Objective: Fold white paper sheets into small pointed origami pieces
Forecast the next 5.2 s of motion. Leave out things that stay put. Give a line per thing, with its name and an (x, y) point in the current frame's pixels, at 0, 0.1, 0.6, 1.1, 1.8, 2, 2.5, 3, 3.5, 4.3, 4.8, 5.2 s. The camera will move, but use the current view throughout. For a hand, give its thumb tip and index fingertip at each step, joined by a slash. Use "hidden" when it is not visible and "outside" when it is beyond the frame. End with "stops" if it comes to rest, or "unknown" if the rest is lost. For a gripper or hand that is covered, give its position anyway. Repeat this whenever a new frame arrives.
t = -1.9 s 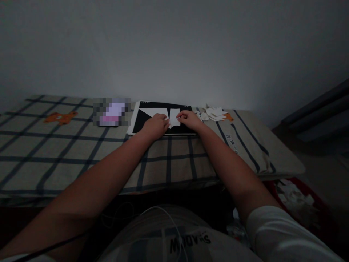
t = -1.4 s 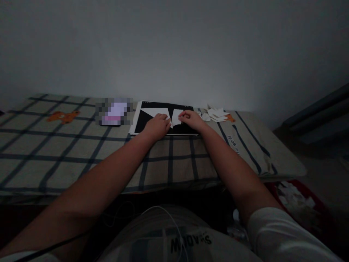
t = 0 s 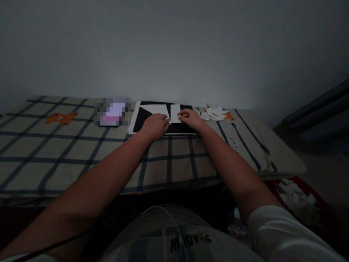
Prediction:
white paper strip: (176, 114) (175, 113) (177, 115) (177, 115) (177, 104) (169, 110) (167, 115) (170, 112) (167, 115) (167, 118) stops
left hand: (170, 125)/(170, 121) (170, 125)/(170, 121) (170, 124)/(170, 124) (171, 124)/(170, 124) (167, 120)/(169, 116) (161, 117)/(163, 105) (161, 117)/(163, 108) (165, 113)/(160, 107) (167, 118)/(160, 100) (168, 117)/(168, 111) stops
right hand: (178, 118)/(178, 117) (179, 119)/(178, 117) (182, 121)/(178, 118) (183, 120)/(180, 117) (181, 113)/(177, 110) (177, 116)/(173, 113) (173, 120)/(173, 123) (173, 114)/(176, 113) (172, 118)/(173, 119) stops

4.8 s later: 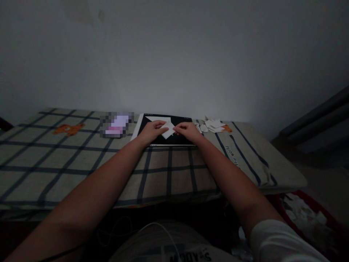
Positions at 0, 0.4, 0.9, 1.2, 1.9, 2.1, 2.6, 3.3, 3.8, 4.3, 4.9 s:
white paper strip: (168, 130) (168, 130) (169, 131) (171, 127) (171, 125) (171, 125) (171, 123) (171, 124) (173, 124) (170, 130) (170, 131)
left hand: (169, 129)/(169, 125) (169, 130)/(169, 125) (169, 131)/(169, 127) (169, 128)/(168, 124) (168, 125)/(164, 126) (167, 124)/(163, 126) (168, 127)/(164, 128) (165, 122)/(163, 124) (167, 125)/(167, 123) (170, 127)/(167, 126) (172, 128)/(167, 128)
right hand: (173, 129)/(174, 132) (173, 130)/(174, 132) (174, 129)/(174, 130) (176, 125)/(176, 128) (177, 124)/(177, 126) (177, 124)/(177, 126) (178, 122)/(177, 124) (177, 124)/(177, 125) (177, 123)/(177, 125) (172, 128)/(173, 131) (172, 129)/(173, 132)

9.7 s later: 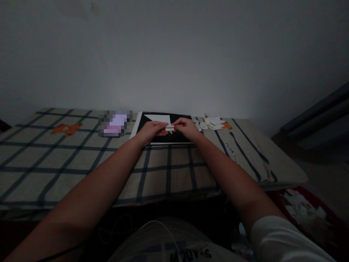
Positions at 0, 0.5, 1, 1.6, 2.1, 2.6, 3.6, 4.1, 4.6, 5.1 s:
white paper strip: (170, 128) (169, 126) (169, 128) (169, 128) (170, 128) (170, 130) (173, 124) (196, 121) (196, 124) (196, 124)
left hand: (168, 124)/(169, 126) (169, 127)/(168, 124) (169, 126)/(167, 127) (169, 125)/(167, 128) (169, 126)/(168, 128) (170, 128)/(167, 131) (169, 127)/(169, 126) (168, 130)/(171, 129) (167, 129)/(169, 129) (164, 130)/(167, 128)
right hand: (173, 127)/(173, 126) (171, 124)/(171, 125) (171, 126)/(172, 129) (170, 127)/(170, 129) (171, 126)/(171, 130) (170, 128)/(169, 128) (176, 123)/(175, 122) (199, 120)/(198, 120) (198, 122)/(198, 122) (184, 121)/(184, 123)

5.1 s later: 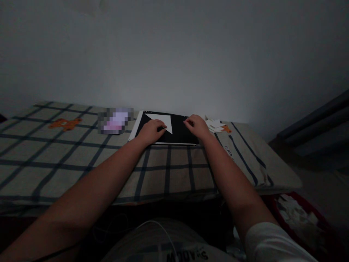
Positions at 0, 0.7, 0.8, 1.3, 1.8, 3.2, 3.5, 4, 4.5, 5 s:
left hand: (164, 130)/(167, 129) (165, 132)/(165, 128) (165, 133)/(164, 127) (163, 131)/(161, 124) (163, 131)/(162, 125) (164, 131)/(162, 125) (164, 131)/(162, 125) (164, 129)/(164, 125) (163, 120)/(164, 120) (157, 116)/(158, 116)
right hand: (184, 122)/(184, 124) (171, 137)/(169, 133) (171, 137)/(169, 133) (173, 136)/(169, 129) (171, 138)/(168, 132) (172, 138)/(167, 131) (171, 136)/(167, 131) (171, 132)/(168, 130) (181, 115)/(178, 112) (176, 123)/(174, 125)

